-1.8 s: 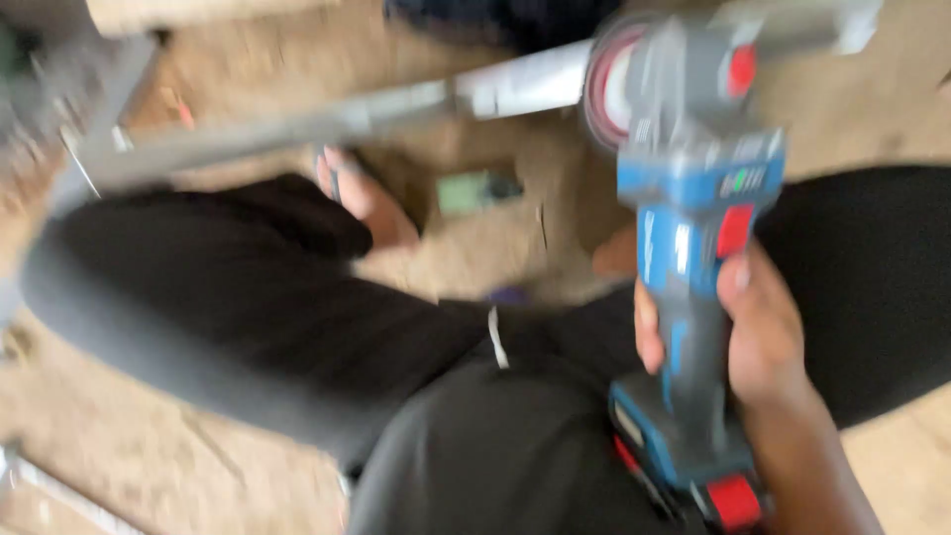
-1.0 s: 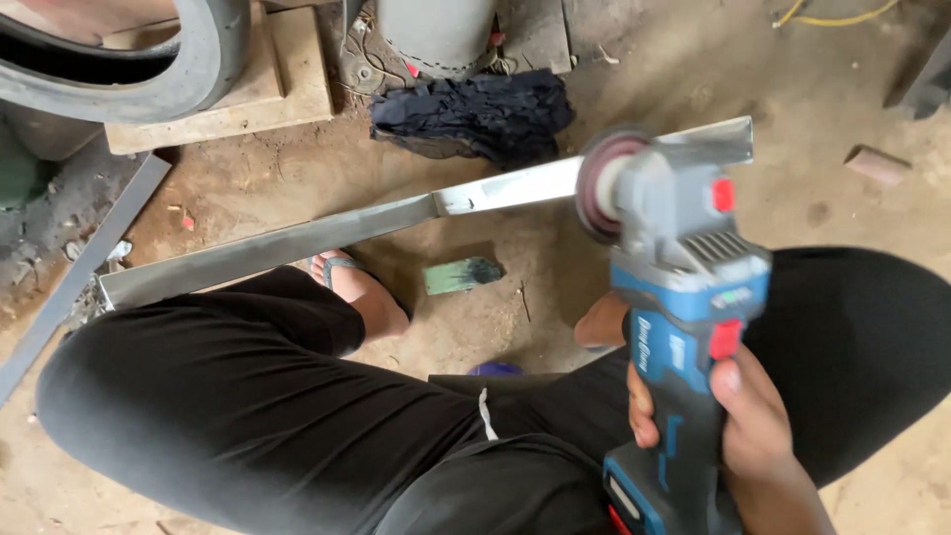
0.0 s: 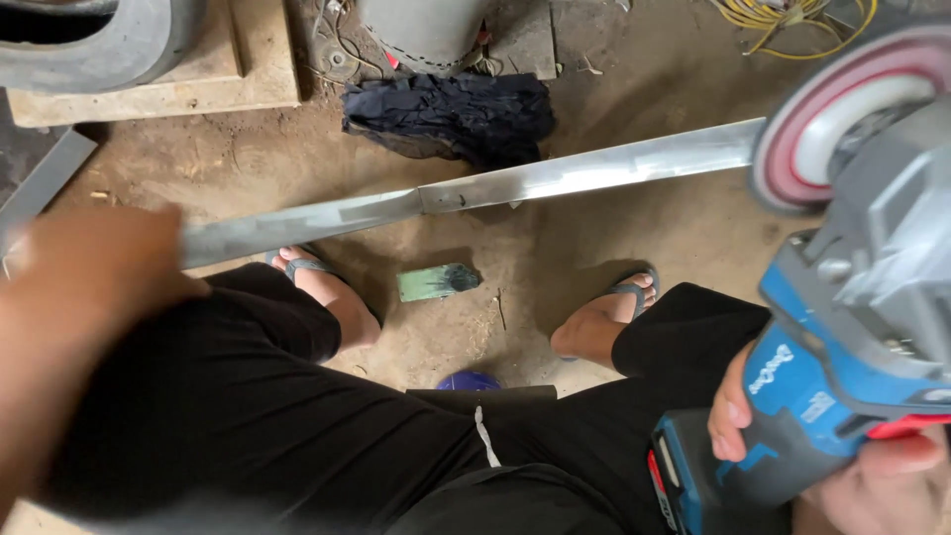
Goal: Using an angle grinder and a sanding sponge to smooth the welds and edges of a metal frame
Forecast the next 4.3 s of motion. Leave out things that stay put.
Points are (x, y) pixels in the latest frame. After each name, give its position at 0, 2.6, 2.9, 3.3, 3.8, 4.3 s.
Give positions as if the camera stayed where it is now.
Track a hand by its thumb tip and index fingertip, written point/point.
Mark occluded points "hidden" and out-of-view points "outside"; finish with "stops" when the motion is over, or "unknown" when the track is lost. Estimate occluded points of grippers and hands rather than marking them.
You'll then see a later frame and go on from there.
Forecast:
blue and gray cordless angle grinder: (840, 364) (805, 338) (771, 282) (781, 277) (732, 261) (703, 267)
welded steel tube frame: (428, 199) hidden (395, 214) (391, 216) (386, 204) (387, 206)
right hand: (926, 457)/(741, 410) (752, 380)/(756, 315) (716, 311)/(741, 286) (702, 284)/(751, 267) (671, 284)/(751, 228) (653, 290)/(722, 245)

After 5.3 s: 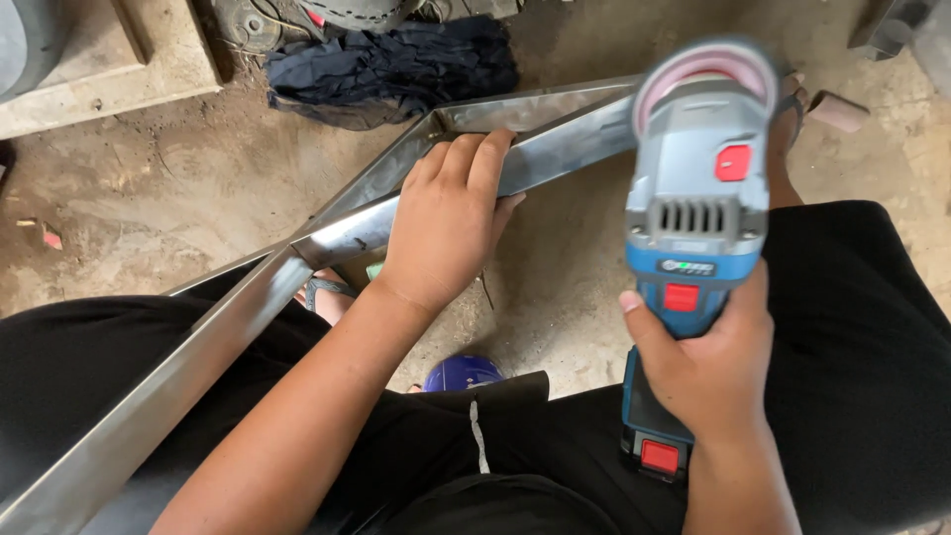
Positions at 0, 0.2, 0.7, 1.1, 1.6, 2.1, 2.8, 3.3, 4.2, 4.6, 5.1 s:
blue and gray cordless angle grinder: (689, 267) (692, 265) (715, 261) (645, 278) (727, 257) (673, 269) (682, 270) (668, 272) (661, 266) (621, 278) (643, 274)
left hand: (515, 197)/(503, 139) (517, 199)/(505, 139) (517, 195)/(502, 136) (518, 194)/(501, 134) (518, 190)/(498, 135) (515, 189)/(497, 132) (516, 185)/(499, 131) (517, 182)/(495, 125) (524, 187)/(502, 132) (493, 182)/(504, 130) (525, 188)/(488, 152)
right hand: (632, 298)/(700, 254) (617, 302)/(706, 252) (641, 295)/(733, 249) (600, 310)/(673, 241) (650, 283)/(741, 234) (618, 301)/(699, 247) (622, 297)/(708, 241) (609, 302)/(691, 243) (604, 298)/(683, 236) (578, 309)/(647, 238) (592, 305)/(666, 242)

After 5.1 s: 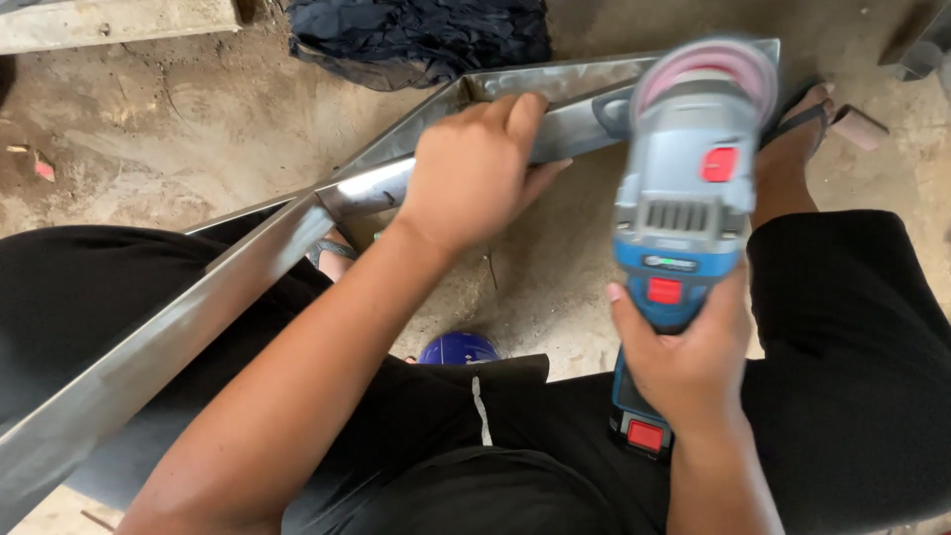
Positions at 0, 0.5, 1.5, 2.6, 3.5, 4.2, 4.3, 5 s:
blue and gray cordless angle grinder: (673, 263) (704, 261) (681, 262) (687, 257) (880, 247) (848, 320) (844, 321) (781, 291)
left hand: (559, 165)/(528, 123) (555, 155)/(510, 126) (497, 149)/(509, 142) (499, 151)/(512, 141) (497, 164)/(509, 159) (537, 170)/(502, 144) (547, 160)/(500, 146) (543, 150)/(498, 151)
right hand: (617, 290)/(701, 233) (632, 288)/(718, 241) (619, 288)/(705, 236) (622, 283)/(716, 230) (858, 270)/(791, 243) (926, 394)/(779, 286) (925, 391)/(781, 284) (804, 350)/(671, 326)

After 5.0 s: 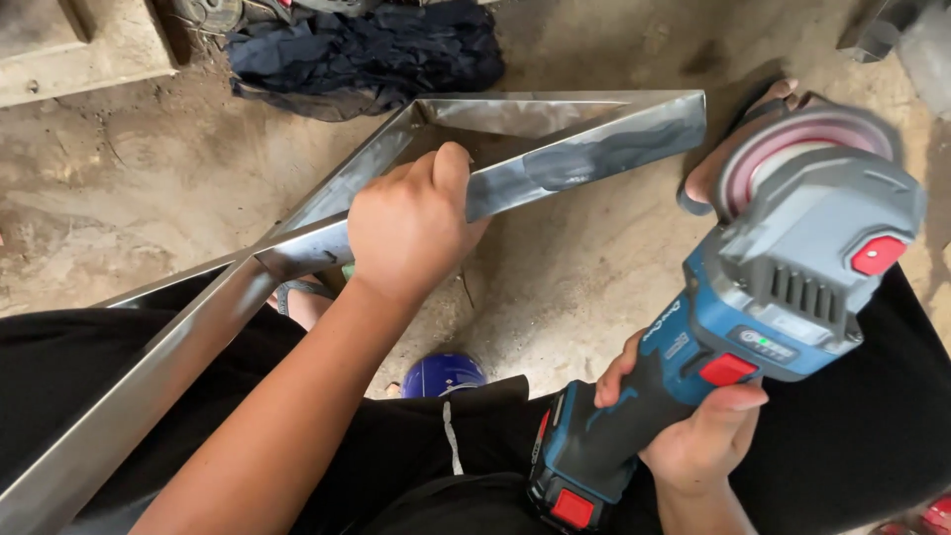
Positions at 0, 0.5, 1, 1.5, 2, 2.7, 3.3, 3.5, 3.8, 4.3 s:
blue and gray cordless angle grinder: (736, 330) (704, 312) (693, 303) (688, 296) (720, 295) (696, 298) (690, 295) (677, 300) (690, 296) (656, 297)
left hand: (493, 183)/(443, 192) (502, 181)/(445, 194) (491, 181)/(445, 194) (482, 183)/(447, 194) (439, 204)/(458, 214) (445, 198)/(450, 203) (448, 193)/(452, 199) (447, 196)/(452, 197) (439, 197)/(451, 200) (443, 182)/(456, 208)
right hand: (758, 401)/(633, 363) (713, 369)/(629, 327) (697, 355)/(626, 318) (693, 353)/(629, 308) (733, 354)/(653, 314) (696, 353)/(637, 308) (690, 350)/(628, 320) (680, 353)/(617, 325) (693, 351)/(630, 306) (661, 350)/(601, 334)

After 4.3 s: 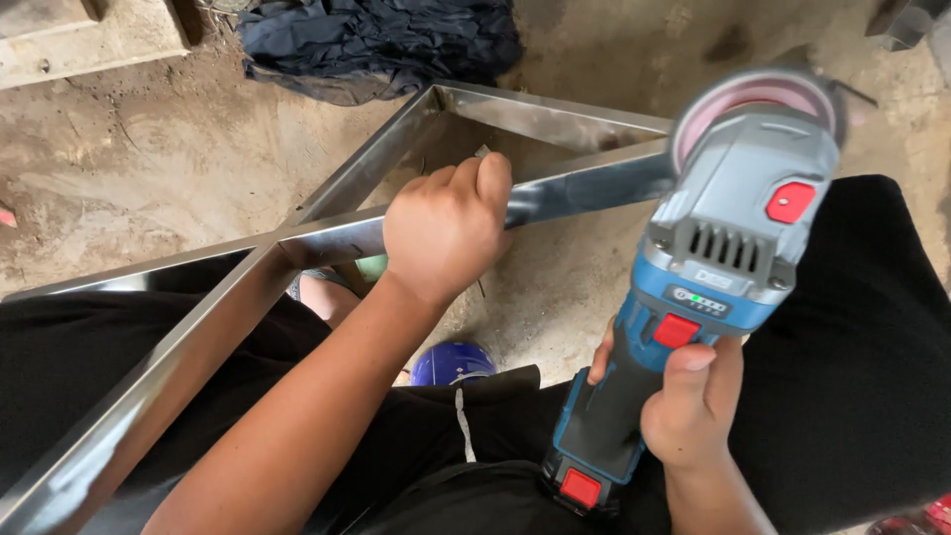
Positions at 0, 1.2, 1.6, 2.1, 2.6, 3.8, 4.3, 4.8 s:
blue and gray cordless angle grinder: (689, 297) (685, 299) (639, 301) (812, 260) (728, 277) (753, 261) (628, 291) (711, 266)
left hand: (467, 173)/(480, 200) (462, 185)/(470, 174) (466, 172)/(474, 165) (504, 167)/(475, 158) (496, 164)/(473, 163) (501, 164)/(472, 160) (463, 181)/(470, 164) (500, 160)/(469, 157)
right hand: (698, 353)/(627, 332) (688, 360)/(614, 337) (647, 350)/(598, 321) (862, 333)/(729, 268) (758, 334)/(692, 258) (780, 312)/(706, 237) (651, 333)/(622, 272) (732, 316)/(687, 260)

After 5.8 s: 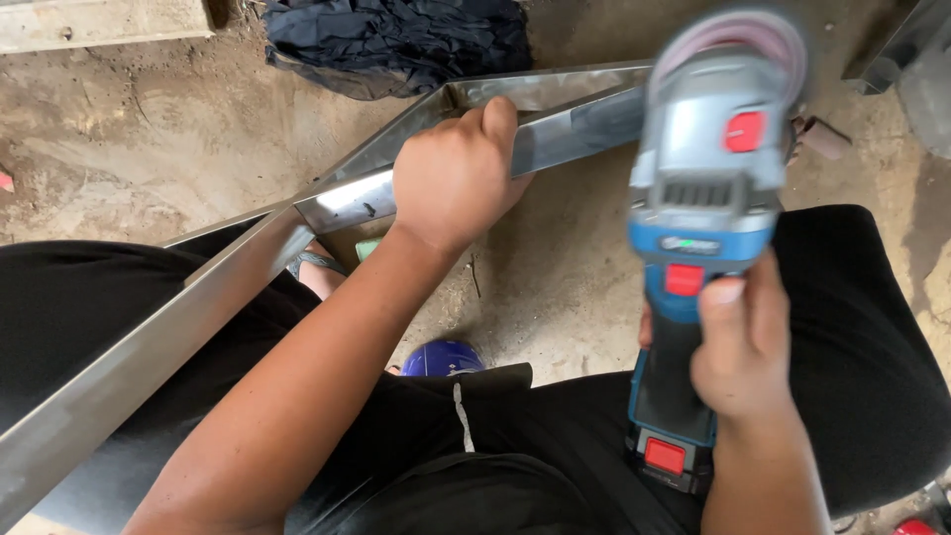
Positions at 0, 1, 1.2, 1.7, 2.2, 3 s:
blue and gray cordless angle grinder: (694, 247) (797, 233) (765, 233) (806, 222) (775, 227) (693, 246)
right hand: (720, 282)/(680, 242) (844, 268)/(728, 196) (799, 268)/(721, 233) (847, 255)/(739, 203) (812, 265)/(726, 225) (723, 281)/(677, 240)

